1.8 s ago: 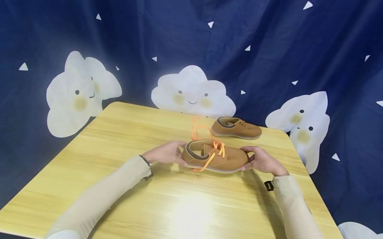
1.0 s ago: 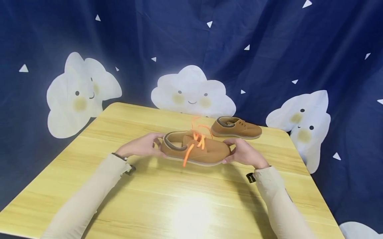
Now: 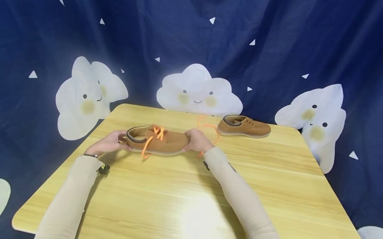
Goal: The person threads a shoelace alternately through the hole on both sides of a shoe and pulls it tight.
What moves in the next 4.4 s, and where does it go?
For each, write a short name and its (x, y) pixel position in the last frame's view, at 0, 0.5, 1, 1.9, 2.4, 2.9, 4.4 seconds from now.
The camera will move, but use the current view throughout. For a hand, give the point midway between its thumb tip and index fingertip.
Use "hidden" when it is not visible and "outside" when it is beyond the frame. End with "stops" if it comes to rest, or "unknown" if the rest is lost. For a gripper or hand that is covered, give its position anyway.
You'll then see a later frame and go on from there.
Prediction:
brown shoe with crisscrossed orange lace: (157, 141) (158, 142) (147, 143) stops
brown shoe with open eyelets: (244, 127) (244, 127) (244, 127) (242, 128) (242, 128) (240, 128) (214, 164)
left hand: (132, 145) (132, 145) (153, 118) (210, 124) (214, 121) (215, 119) (186, 164)
right hand: (181, 144) (182, 144) (215, 133) (267, 129) (271, 128) (268, 131) (242, 168)

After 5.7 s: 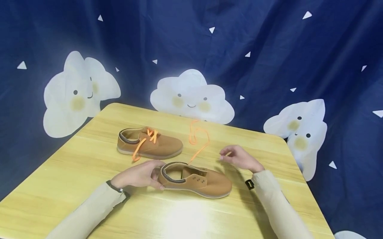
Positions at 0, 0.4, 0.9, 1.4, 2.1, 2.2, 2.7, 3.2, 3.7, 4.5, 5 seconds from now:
orange shoelace: (198, 137) (198, 137) (195, 138) (190, 146) (189, 160) (187, 163) hidden hidden hidden (191, 163) (216, 173)
left hand: (165, 181) (164, 179) (161, 179) (172, 152) (191, 151) (188, 153) (192, 157) (193, 159) (193, 163) (194, 160) (181, 168)
right hand: (219, 159) (204, 149) (206, 149) (201, 148) (203, 151) (206, 154) (206, 157) (201, 164) (200, 166) (201, 164) (216, 149)

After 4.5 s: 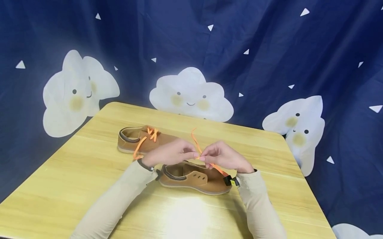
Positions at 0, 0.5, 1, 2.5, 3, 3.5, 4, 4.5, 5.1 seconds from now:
brown shoe with open eyelets: (195, 179) (195, 178) (196, 171) stops
orange shoelace: (201, 154) (221, 162) (227, 165) (209, 193) (209, 194) (203, 197) (205, 185) (204, 184) (205, 180)
left hand: (194, 158) (182, 166) (183, 159) (201, 165) (201, 165) (202, 166) (207, 157) (200, 159) (201, 156)
right hand: (201, 161) (216, 146) (219, 151) (202, 182) (203, 180) (204, 174) (205, 167) (205, 161) (206, 165)

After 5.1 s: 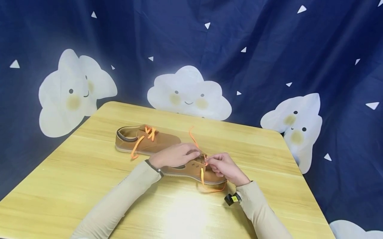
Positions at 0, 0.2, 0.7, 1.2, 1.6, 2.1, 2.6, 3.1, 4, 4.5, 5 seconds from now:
orange shoelace: (203, 179) (203, 178) (203, 178) (203, 177) (201, 176) (201, 173) (201, 172) (202, 168) (204, 153) (204, 152) (208, 149)
left hand: (198, 155) (199, 155) (199, 156) (204, 155) (203, 154) (201, 154) (200, 155) (192, 165) stops
right hand: (204, 163) (203, 165) (202, 164) (203, 163) (204, 162) (204, 151) (202, 153) (202, 148) (207, 135) (212, 127) (226, 124)

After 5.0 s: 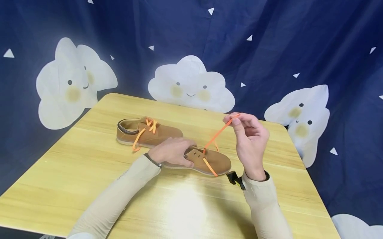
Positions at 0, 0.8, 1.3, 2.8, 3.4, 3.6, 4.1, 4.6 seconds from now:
orange shoelace: (211, 144) (214, 141) (212, 142) (206, 156) (208, 158) (207, 158) (212, 142) (203, 157)
right hand: (230, 119) (241, 116) (236, 122) (206, 158) (208, 162) (210, 161) (206, 161) (201, 162)

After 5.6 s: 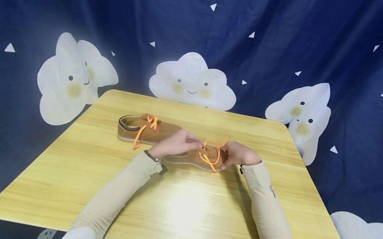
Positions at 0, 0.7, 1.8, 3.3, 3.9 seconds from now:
orange shoelace: (208, 153) (202, 146) (201, 149) (212, 154) (217, 155)
left hand: (201, 145) (192, 115) (177, 130) (201, 154) (205, 162)
right hand: (220, 164) (218, 163) (219, 163) (222, 151) (216, 161)

